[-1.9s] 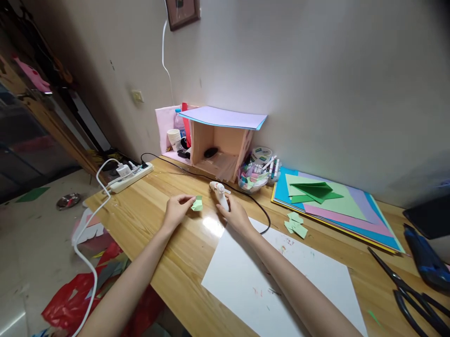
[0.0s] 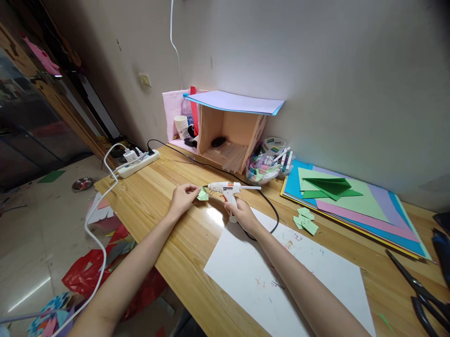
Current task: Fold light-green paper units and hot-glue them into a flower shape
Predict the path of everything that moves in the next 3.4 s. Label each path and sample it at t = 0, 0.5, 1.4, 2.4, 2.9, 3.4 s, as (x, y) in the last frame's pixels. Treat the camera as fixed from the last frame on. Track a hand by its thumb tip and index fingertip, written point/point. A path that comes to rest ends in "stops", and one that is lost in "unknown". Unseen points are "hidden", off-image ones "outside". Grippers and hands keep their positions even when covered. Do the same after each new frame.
light-green folded paper flower piece: (202, 195) (203, 194) (202, 194) (212, 198) stops
left hand: (202, 189)/(201, 190) (202, 189)/(201, 190) (201, 188)/(200, 189) (211, 194)/(208, 192) (213, 199)/(212, 196) (214, 199)/(211, 194)
right hand: (226, 202)/(227, 210) (226, 202)/(226, 208) (227, 197)/(226, 200) (213, 205)/(212, 209) (215, 205)/(221, 207) (216, 205)/(221, 206)

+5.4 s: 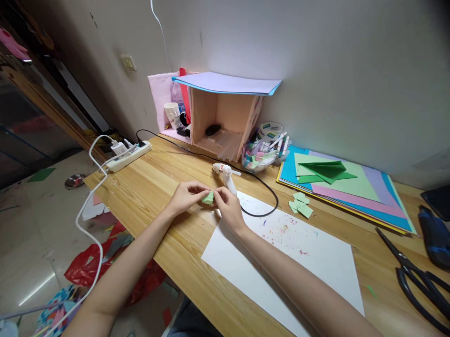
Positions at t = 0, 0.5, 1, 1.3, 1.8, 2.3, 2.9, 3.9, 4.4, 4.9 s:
white hot glue gun: (226, 174) (226, 174) (226, 174) (226, 174) (225, 173) (231, 178) (221, 186) stops
light-green folded paper flower piece: (208, 198) (198, 178) (211, 187) (210, 191) (199, 185) (195, 181) stops
left hand: (209, 192)/(210, 191) (196, 179)/(195, 177) (207, 188)/(203, 188) (208, 189)/(207, 187) (197, 183)/(197, 184) (191, 180)/(193, 179) stops
right hand: (216, 192)/(211, 195) (224, 182)/(235, 171) (212, 190)/(213, 198) (217, 190)/(214, 199) (226, 182)/(235, 175) (225, 187)/(222, 189) (222, 199)/(222, 204) stops

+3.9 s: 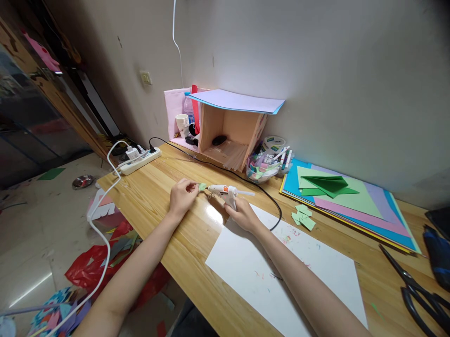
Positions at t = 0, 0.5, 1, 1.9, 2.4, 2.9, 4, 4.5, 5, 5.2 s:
white hot glue gun: (226, 193) (226, 192) (227, 193) (227, 180) (230, 181) stops
light-green folded paper flower piece: (202, 187) (203, 188) (204, 188) (205, 188) (206, 190) (213, 198) stops
left hand: (197, 186)/(199, 186) (198, 186)/(200, 186) (199, 187)/(200, 187) (203, 185)/(202, 184) (206, 186)/(203, 183) (212, 194)/(209, 188) (216, 200)/(213, 189) (216, 200)/(214, 190) (218, 205)/(217, 195) (218, 206)/(217, 198)
right hand: (228, 206)/(231, 211) (228, 207)/(229, 211) (228, 206)/(229, 210) (226, 189)/(227, 187) (230, 196)/(235, 194) (217, 200)/(216, 200) stops

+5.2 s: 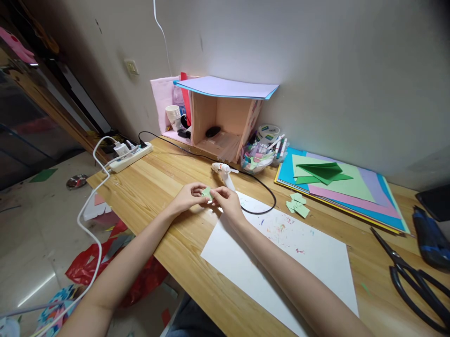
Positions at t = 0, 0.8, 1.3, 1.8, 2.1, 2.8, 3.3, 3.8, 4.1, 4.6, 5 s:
light-green folded paper flower piece: (207, 192) (208, 190) (206, 189) (210, 191) (208, 192) (285, 227) (282, 218) (279, 215) (278, 212) (281, 214) (284, 219)
light-green folded paper unit: (302, 211) (302, 211) (302, 211) (302, 211) (302, 211) (302, 211) (302, 211) (302, 211) (296, 209) (296, 212) (289, 216)
left hand: (211, 199)/(210, 191) (208, 190)/(206, 189) (206, 188)/(202, 188) (209, 193)/(207, 191) (207, 189)/(205, 188) (285, 224)/(291, 221) (289, 219)/(283, 219) (281, 215)/(277, 214) (282, 213)/(276, 213) (285, 215)/(278, 216) (288, 220)/(282, 220)
right hand: (210, 191)/(211, 194) (212, 190)/(212, 193) (210, 191)/(209, 194) (207, 194)/(210, 200) (209, 193)/(206, 197) (290, 228)/(281, 228) (310, 206)/(306, 207) (313, 206)/(309, 210) (306, 214)/(304, 210) (305, 216)/(308, 217) (297, 216)/(301, 218)

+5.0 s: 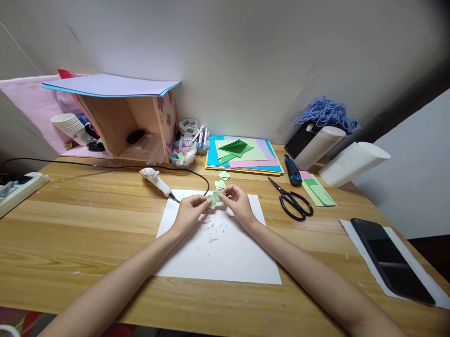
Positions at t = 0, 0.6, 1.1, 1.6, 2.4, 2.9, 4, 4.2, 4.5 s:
light-green folded paper flower piece: (212, 200) (213, 200) (212, 209) (215, 205) (213, 204) (213, 205) (135, 217) stops
light-green folded paper unit: (217, 197) (216, 198) (217, 212) (220, 203) (218, 204) (218, 205) (140, 212) stops
left hand: (213, 201)/(213, 202) (212, 200)/(212, 201) (216, 207)/(213, 211) (215, 203)/(212, 206) (213, 200)/(213, 203) (213, 201)/(212, 204) (137, 227)/(138, 222) (139, 220)/(137, 221) (135, 223)/(138, 218)
right hand: (219, 194)/(224, 194) (219, 195)/(221, 196) (214, 202)/(215, 205) (239, 179)/(242, 187) (217, 198)/(218, 201) (216, 198)/(216, 202) (185, 195)/(184, 197) (160, 196)/(165, 184) (162, 193)/(161, 192)

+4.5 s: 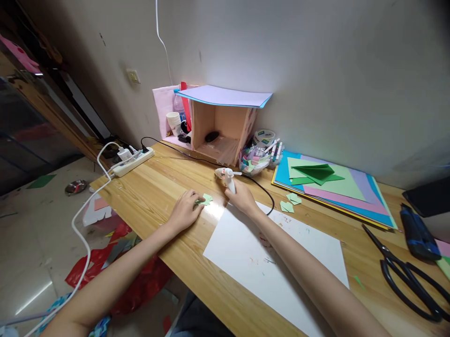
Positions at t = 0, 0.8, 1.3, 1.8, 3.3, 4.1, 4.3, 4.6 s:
white hot glue gun: (228, 180) (234, 191) (233, 193) (231, 192) (230, 191) (236, 186) (237, 184) (241, 179)
right hand: (228, 189)/(226, 188) (236, 203)/(232, 204) (237, 203)/(233, 207) (237, 202)/(233, 208) (232, 199)/(231, 208) (240, 192)/(239, 202) (240, 190)/(241, 199) (242, 187)/(242, 195)

